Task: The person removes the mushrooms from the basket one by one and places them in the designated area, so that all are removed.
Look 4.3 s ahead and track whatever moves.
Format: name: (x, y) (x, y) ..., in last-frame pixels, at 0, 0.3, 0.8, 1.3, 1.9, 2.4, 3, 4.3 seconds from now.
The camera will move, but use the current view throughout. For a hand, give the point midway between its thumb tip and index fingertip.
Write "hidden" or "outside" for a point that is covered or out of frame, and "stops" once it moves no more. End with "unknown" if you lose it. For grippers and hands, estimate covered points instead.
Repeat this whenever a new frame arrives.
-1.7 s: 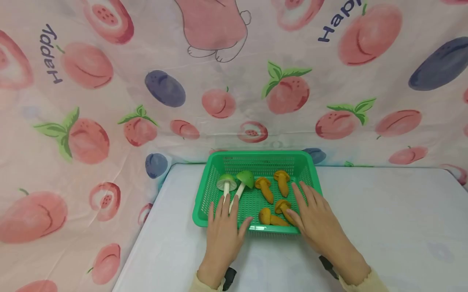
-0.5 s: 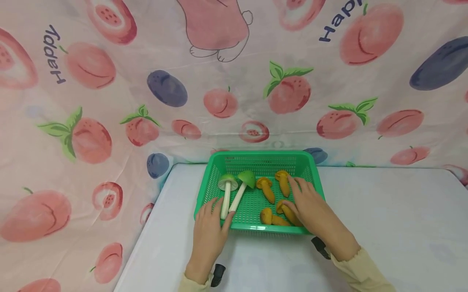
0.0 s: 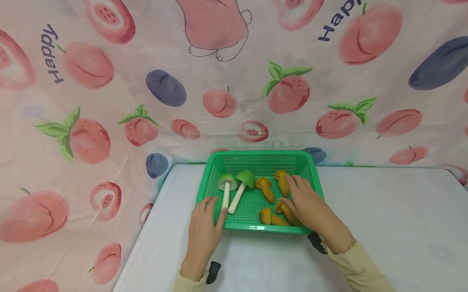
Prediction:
left hand: (224, 203) (222, 201) (215, 198) (212, 196) (209, 192) (207, 190) stops
right hand: (283, 188) (281, 185) (278, 184) (276, 182) (272, 179) (268, 179) (266, 179) (262, 179)

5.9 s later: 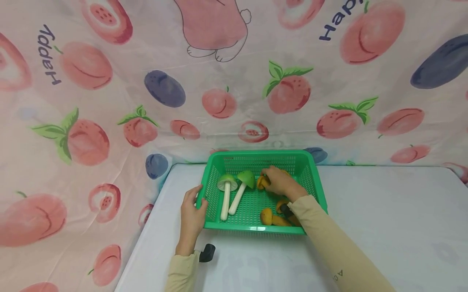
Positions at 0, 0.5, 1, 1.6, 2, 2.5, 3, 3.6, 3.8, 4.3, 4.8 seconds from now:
yellow-brown toy mushroom: (264, 185) (265, 184) (267, 181) (271, 178) (276, 177) (283, 176) (292, 174) (302, 172) (306, 171) (317, 172) (324, 174)
right hand: (264, 181) (265, 181) (266, 179) (272, 176) (277, 176) (284, 175) (292, 174) (301, 170) (305, 169) (316, 169) (322, 170)

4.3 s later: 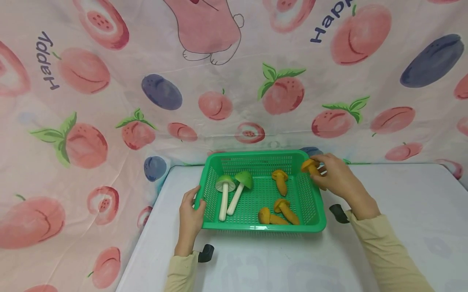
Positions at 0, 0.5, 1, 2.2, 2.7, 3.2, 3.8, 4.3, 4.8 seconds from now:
yellow-brown toy mushroom: (312, 170) (320, 172) (326, 172) (332, 177) (331, 179) (330, 180) (330, 181) stops
right hand: (311, 168) (318, 168) (324, 168) (331, 174) (331, 177) (330, 177) (331, 177) (329, 169) (322, 161)

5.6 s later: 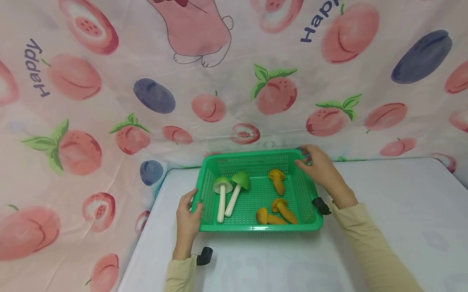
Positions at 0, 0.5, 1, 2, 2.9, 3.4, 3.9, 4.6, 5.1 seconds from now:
yellow-brown toy mushroom: (277, 181) (277, 181) (277, 181) (277, 181) (277, 181) (277, 182) (277, 181) (278, 175) (282, 172)
right hand: (298, 155) (286, 162) (280, 165) (277, 168) (277, 174) (277, 177) (277, 176) (278, 168) (282, 165)

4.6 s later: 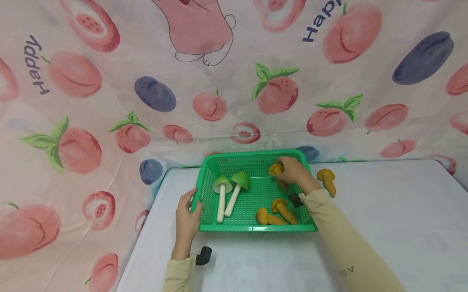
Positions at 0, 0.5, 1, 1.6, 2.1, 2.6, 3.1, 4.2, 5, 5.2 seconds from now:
yellow-brown toy mushroom: (279, 175) (283, 172) (292, 169) (298, 168) (303, 169) (307, 169) (315, 170) (335, 173) (344, 177) (346, 178)
right hand: (279, 168) (283, 165) (290, 163) (297, 162) (301, 163) (306, 164) (313, 164) (335, 168) (344, 172) (345, 173)

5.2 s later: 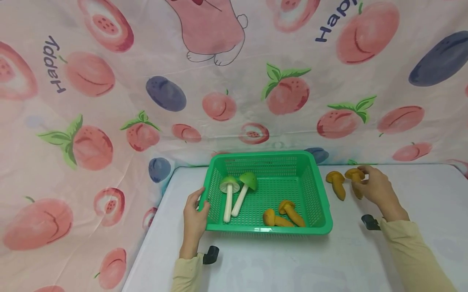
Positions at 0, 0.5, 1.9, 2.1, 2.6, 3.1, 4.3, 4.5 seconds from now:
right hand: (356, 176) (356, 178) (351, 170) (348, 169) (335, 165) (323, 167) (301, 176) (296, 178)

